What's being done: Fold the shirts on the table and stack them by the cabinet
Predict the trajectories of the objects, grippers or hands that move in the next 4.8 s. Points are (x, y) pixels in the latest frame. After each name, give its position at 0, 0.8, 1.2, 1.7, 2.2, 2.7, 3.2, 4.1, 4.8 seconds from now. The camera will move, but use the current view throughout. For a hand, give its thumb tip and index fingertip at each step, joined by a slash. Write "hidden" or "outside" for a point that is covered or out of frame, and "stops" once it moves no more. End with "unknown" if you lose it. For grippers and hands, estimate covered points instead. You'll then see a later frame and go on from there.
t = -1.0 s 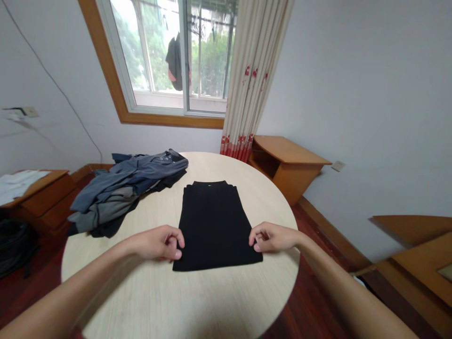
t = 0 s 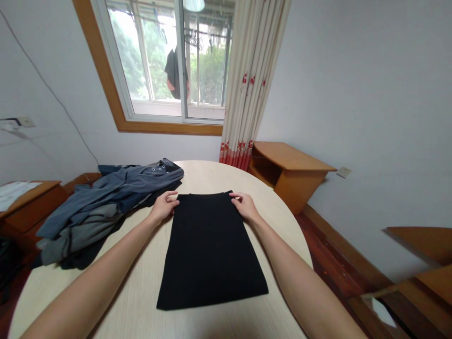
black shirt: (209, 243) (209, 245) (209, 233) (209, 214) stops
left hand: (184, 200)/(179, 193) (202, 215)/(200, 203) (197, 206)/(194, 196) (204, 200)/(204, 193) (199, 227)/(200, 214) (181, 219)/(178, 210) (185, 222)/(184, 216) (186, 222)/(185, 220) (186, 225)/(183, 230)
right hand: (231, 200)/(228, 195) (210, 215)/(212, 202) (230, 197)/(232, 190) (217, 209)/(215, 202) (211, 219)/(212, 206) (233, 211)/(233, 203) (235, 214)/(232, 207) (238, 215)/(236, 213) (237, 217)/(233, 217)

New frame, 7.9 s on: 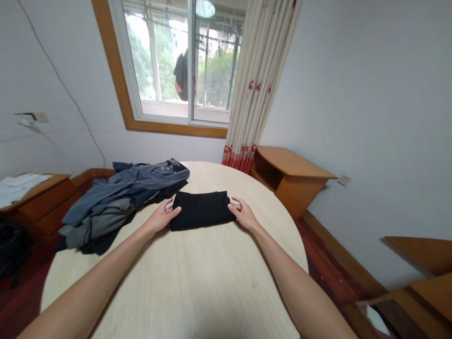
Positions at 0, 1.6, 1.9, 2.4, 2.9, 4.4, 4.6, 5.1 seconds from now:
black shirt: (203, 210) (209, 227) (261, 192) stops
blue-gray polo shirt with black collar: (125, 187) (125, 187) (125, 187) (125, 187) (125, 187) (132, 184) (133, 182) (193, 213)
right hand: (228, 204)/(230, 199) (231, 208)/(233, 199) (214, 216)/(214, 202) (214, 219)/(217, 205) (203, 250)/(197, 223) (219, 217)/(218, 214) (218, 215)/(218, 213) (210, 219)/(208, 202)

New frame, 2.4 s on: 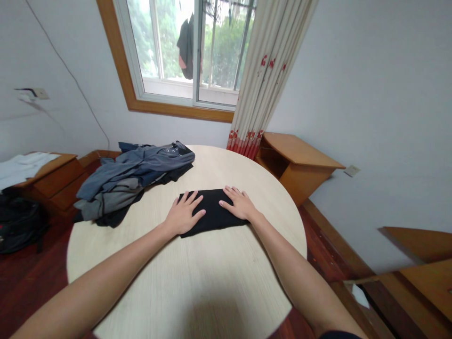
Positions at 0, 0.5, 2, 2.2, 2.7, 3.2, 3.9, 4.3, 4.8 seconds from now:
blue-gray polo shirt with black collar: (133, 167) (133, 167) (137, 165) (139, 163) (199, 195) (204, 210) (205, 194) stops
left hand: (204, 210)/(201, 196) (195, 196)/(195, 186) (120, 172)/(119, 165) (113, 167)/(116, 166) (210, 200)/(208, 201) (194, 208)/(207, 197) (158, 183)/(162, 178) (184, 203)/(199, 190) (195, 207)/(202, 204)
right hand: (219, 202)/(222, 189) (208, 229)/(203, 204) (223, 200)/(223, 197) (223, 198)/(223, 197) (215, 201)/(214, 185) (212, 207)/(208, 204) (247, 186)/(245, 188) (237, 194)/(230, 191) (223, 204)/(221, 205)

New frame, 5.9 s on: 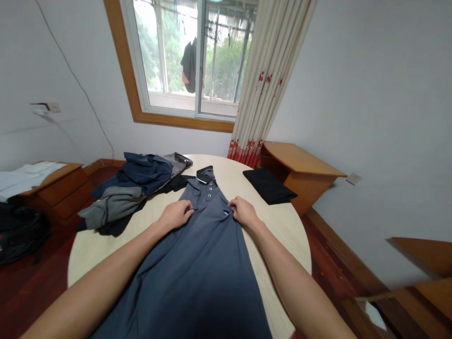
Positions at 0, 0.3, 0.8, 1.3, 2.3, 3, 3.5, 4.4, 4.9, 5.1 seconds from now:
blue-gray polo shirt with black collar: (201, 259) (210, 250) (211, 251) (210, 251) (209, 247) (209, 247) (208, 253) (208, 247) stops
left hand: (193, 211)/(193, 211) (162, 197)/(161, 199) (182, 203)/(179, 201) (170, 188)/(169, 190) (194, 212)/(194, 201) (188, 268)/(193, 240) outside/(176, 272) (201, 200)/(197, 190) (198, 191)/(190, 182) (201, 192)/(193, 184)
right hand: (234, 209)/(227, 208) (251, 207)/(244, 206) (242, 207)/(238, 207) (251, 202)/(247, 192) (234, 201)/(236, 195) (236, 236)/(238, 220) (242, 240)/(243, 223) (223, 197)/(227, 188) (227, 188)/(237, 182) (234, 188)/(242, 183)

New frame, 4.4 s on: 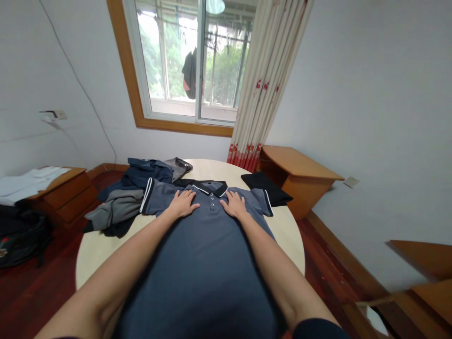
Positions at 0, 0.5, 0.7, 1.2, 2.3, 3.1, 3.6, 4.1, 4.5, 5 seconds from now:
blue-gray polo shirt with black collar: (206, 254) (206, 254) (206, 254) (210, 244) (211, 245) (209, 243) (209, 244) (209, 238) (211, 240) (209, 244)
left hand: (200, 203)/(197, 193) (198, 194)/(189, 186) (200, 196)/(193, 188) (169, 186)/(164, 184) (160, 177)/(157, 179) (186, 184)/(183, 183) (194, 183)/(191, 182) (193, 169)/(191, 170) (204, 182)/(201, 177) (208, 200)/(204, 192)
right hand: (221, 200)/(226, 192) (225, 191)/(236, 186) (232, 192)/(239, 187) (258, 192)/(261, 192) (266, 193)/(265, 194) (276, 187)/(275, 189) (241, 182)/(239, 181) (237, 176)/(236, 177) (228, 182)/(230, 177) (218, 196)/(221, 189)

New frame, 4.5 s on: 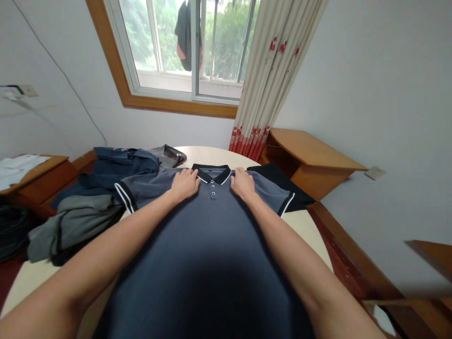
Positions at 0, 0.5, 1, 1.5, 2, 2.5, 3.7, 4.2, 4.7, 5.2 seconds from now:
blue-gray polo shirt with black collar: (210, 240) (207, 244) (207, 244) (207, 244) (207, 244) (201, 249) (196, 246) (196, 243) (195, 241) (198, 244)
left hand: (199, 178)/(196, 171) (204, 204)/(199, 192) (203, 226)/(202, 210) (172, 229)/(175, 219) (171, 231)/(172, 218) (136, 191)/(122, 184) (172, 182)/(169, 180) (183, 177)/(181, 177) (171, 165)/(171, 166) (183, 181)/(184, 175)
right hand: (231, 178)/(233, 172) (217, 199)/(221, 188) (211, 217)/(213, 205) (250, 223)/(252, 213) (235, 216)/(238, 212) (221, 215)/(219, 215) (220, 216)/(218, 214) stops

